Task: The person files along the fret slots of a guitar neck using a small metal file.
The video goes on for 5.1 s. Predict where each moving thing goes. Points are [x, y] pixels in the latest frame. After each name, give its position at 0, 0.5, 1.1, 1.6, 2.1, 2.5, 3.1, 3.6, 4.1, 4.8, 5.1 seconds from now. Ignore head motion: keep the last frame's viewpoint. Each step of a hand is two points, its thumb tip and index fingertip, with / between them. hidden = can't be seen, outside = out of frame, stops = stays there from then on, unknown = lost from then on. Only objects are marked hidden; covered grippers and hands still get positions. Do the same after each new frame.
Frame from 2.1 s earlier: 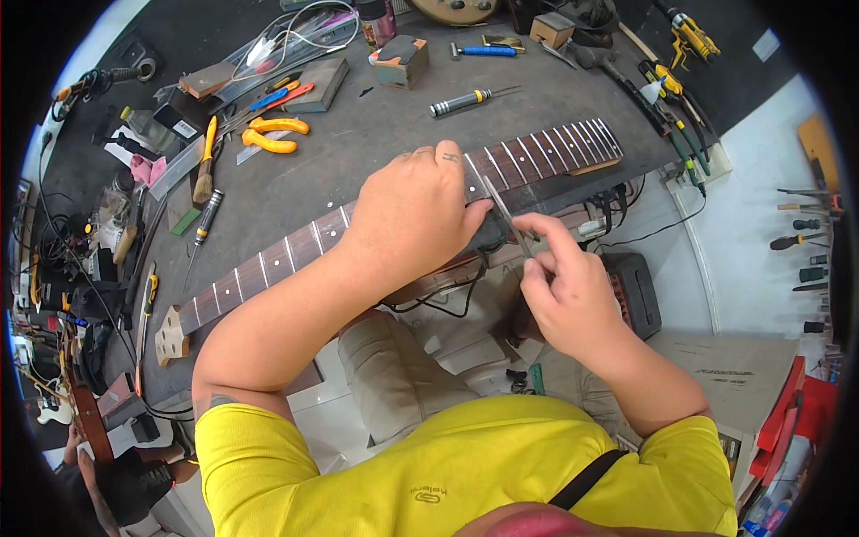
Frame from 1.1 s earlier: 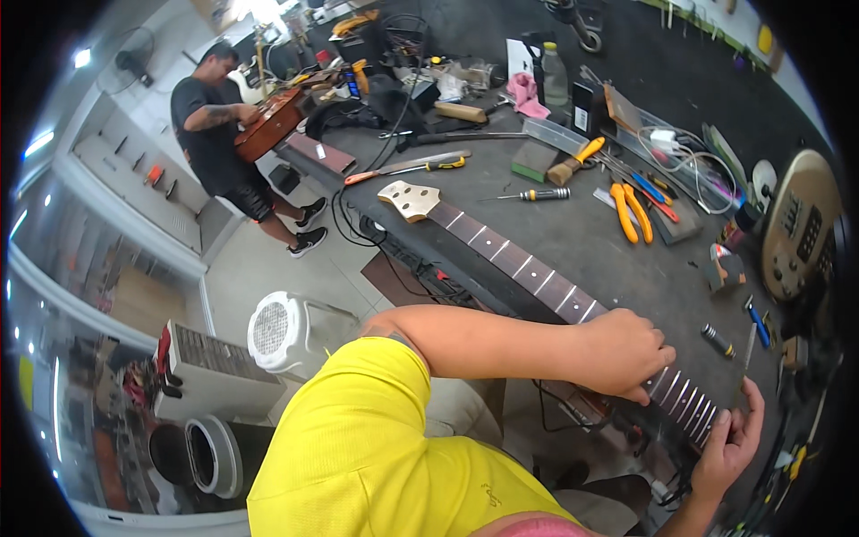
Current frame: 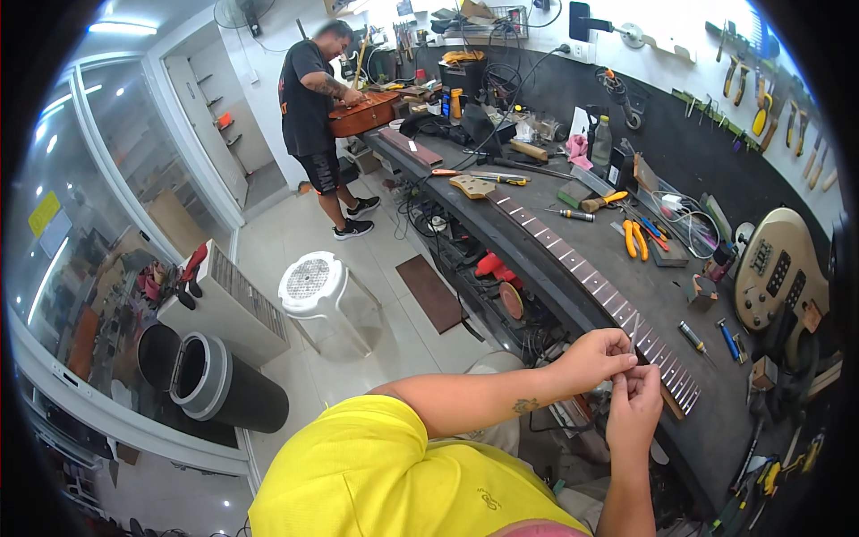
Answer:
small metal file: [631, 349] [629, 435] [616, 401] [602, 393] [586, 400] [582, 357] [611, 342] [618, 332] [610, 344] [607, 346] [618, 337]
left hand: [634, 357]/[632, 357] [629, 421]/[633, 423] [612, 399]/[621, 405] [597, 393]/[604, 394] [568, 409]/[575, 400] [576, 363]/[582, 352] [602, 348]/[608, 337] [604, 344]/[613, 333] [594, 356]/[606, 344] [595, 358]/[606, 346] [601, 350]/[613, 338]
right hand: [620, 369]/[626, 374] [635, 404]/[635, 412] [635, 388]/[625, 397] [610, 388]/[610, 402] [593, 391]/[587, 408] [675, 363]/[672, 382] [624, 348]/[647, 338] stops

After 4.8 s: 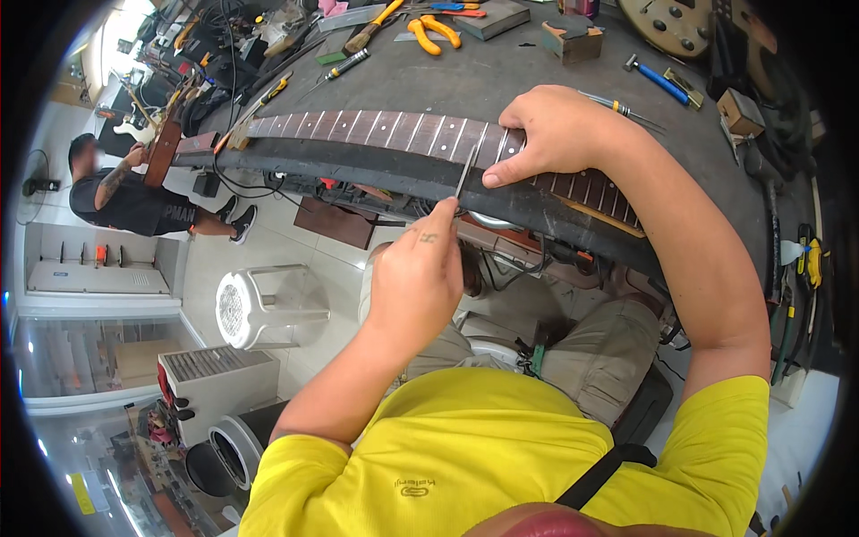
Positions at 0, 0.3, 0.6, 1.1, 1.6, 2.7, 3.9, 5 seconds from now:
small metal file: [458, 192] [467, 169] [438, 189] [468, 168] [460, 181] [463, 163] [461, 192] [461, 178]
left hand: [451, 218]/[453, 193] [455, 200]/[458, 175] [425, 230]/[427, 201] [458, 204]/[460, 179] [447, 207]/[450, 182] [449, 201]/[454, 173] [448, 220]/[451, 194] [453, 193]/[456, 171]

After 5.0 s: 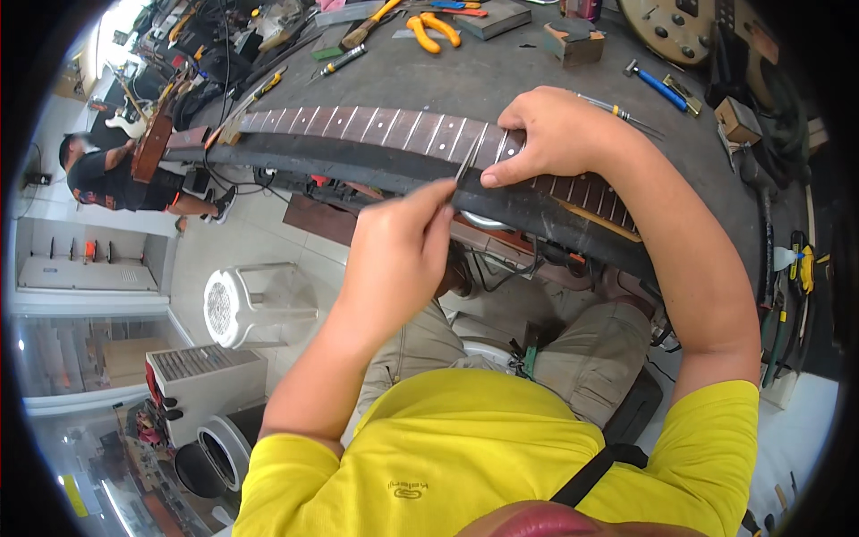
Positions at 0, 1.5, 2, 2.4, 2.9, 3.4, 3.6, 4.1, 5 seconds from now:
small metal file: [458, 179] [468, 139] [463, 176] [461, 177] [447, 202] [457, 163] [451, 196] [428, 219] [459, 201]
left hand: [449, 194]/[453, 171] [456, 168]/[461, 146] [451, 206]/[456, 179] [452, 198]/[458, 173] [436, 224]/[443, 194] [441, 193]/[446, 166] [437, 217]/[445, 189] [417, 251]/[420, 225] [454, 226]/[460, 200]
right hand: [493, 181]/[533, 145] [491, 180]/[536, 145] [491, 177]/[534, 143] [494, 176]/[533, 145] [488, 178]/[534, 146] [490, 176]/[530, 142] [491, 176]/[532, 144] [487, 178]/[526, 143] [502, 186]/[550, 147]

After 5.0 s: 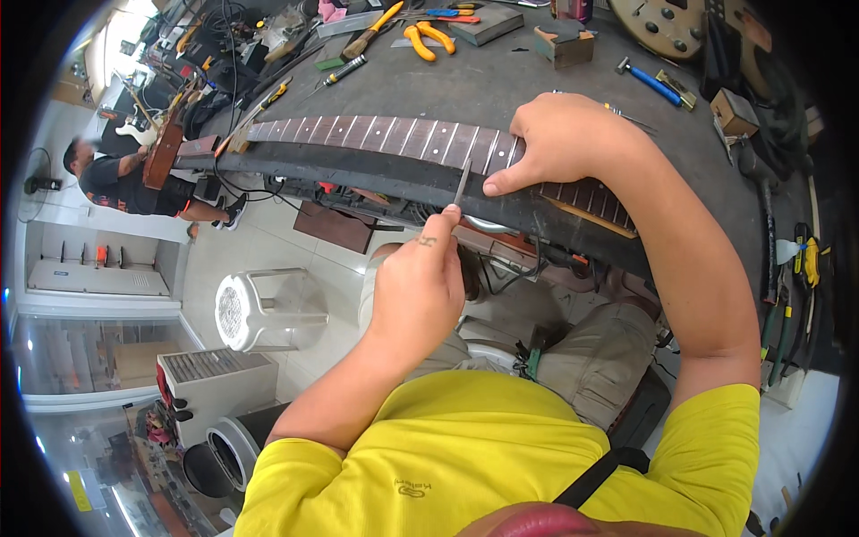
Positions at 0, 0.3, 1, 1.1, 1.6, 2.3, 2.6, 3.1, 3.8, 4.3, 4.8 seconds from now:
small metal file: [456, 203] [464, 184] [465, 187] [466, 169] [472, 150] [467, 179] [470, 167] [466, 182] [474, 166] [473, 145] [468, 190]
left hand: [452, 228]/[457, 202] [458, 206]/[463, 182] [457, 206]/[465, 184] [457, 195]/[466, 173] [464, 186]/[469, 169] [456, 201]/[464, 179] [458, 198]/[463, 182] [454, 215]/[461, 185] [463, 199]/[466, 176] [466, 186]/[470, 166] [457, 202]/[462, 188]

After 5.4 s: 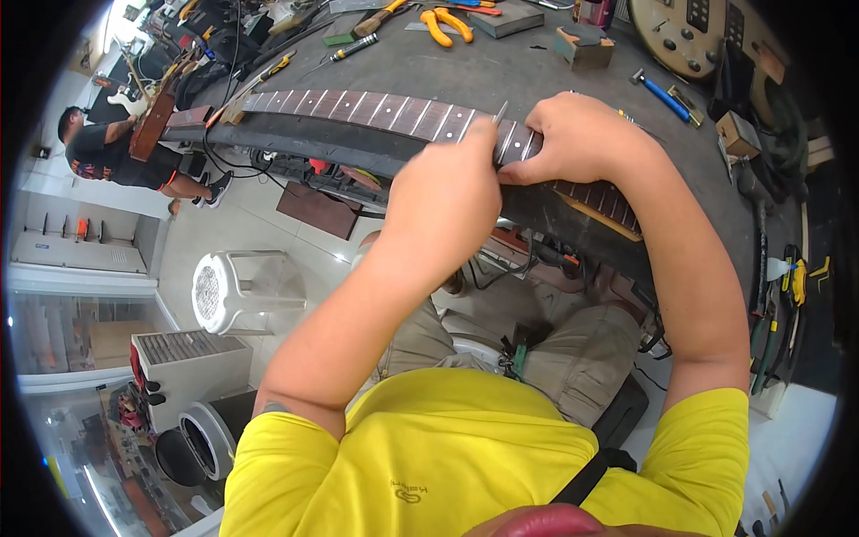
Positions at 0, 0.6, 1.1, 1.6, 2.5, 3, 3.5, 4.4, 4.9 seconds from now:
small metal file: [491, 128] [467, 177] [486, 130] [444, 203] [480, 173] [478, 163] [476, 180] [480, 147] [474, 173]
left hand: [476, 165]/[479, 152] [461, 205]/[464, 185] [475, 159]/[476, 149] [422, 238]/[430, 208] [463, 218]/[472, 185] [465, 207]/[476, 171] [457, 223]/[469, 188] [465, 199]/[477, 167] [464, 202]/[470, 178]

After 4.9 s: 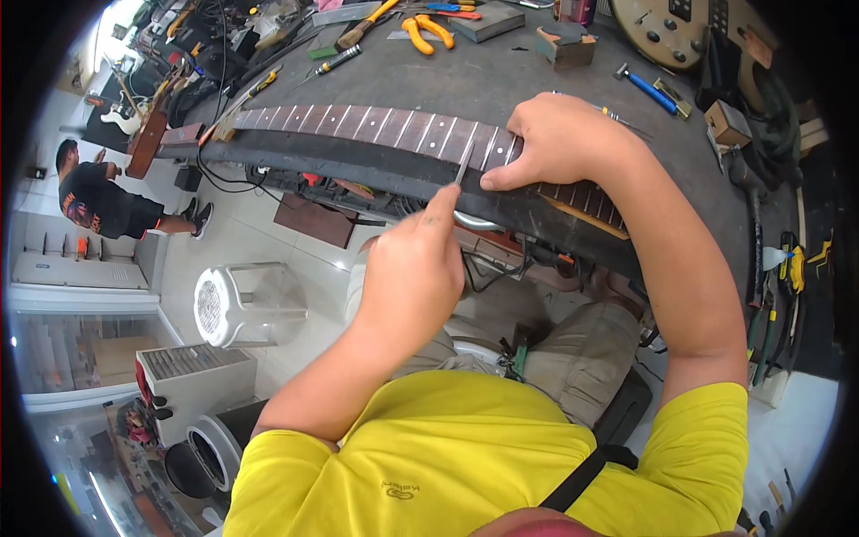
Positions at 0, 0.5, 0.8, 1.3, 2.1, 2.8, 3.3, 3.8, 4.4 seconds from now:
small metal file: [459, 180] [441, 180] [465, 186] [480, 152] [473, 179] [472, 184] [465, 189] [481, 150] [478, 150]
left hand: [451, 209]/[456, 185] [427, 212]/[431, 184] [452, 222]/[459, 186] [466, 202]/[472, 171] [456, 214]/[467, 185] [452, 222]/[465, 190] [448, 220]/[461, 189] [466, 182]/[475, 153] [461, 180]/[470, 156]
right hand: [495, 179]/[540, 149] [509, 194]/[546, 150] [512, 191]/[547, 152] [512, 190]/[544, 156] [514, 183]/[544, 154] stops

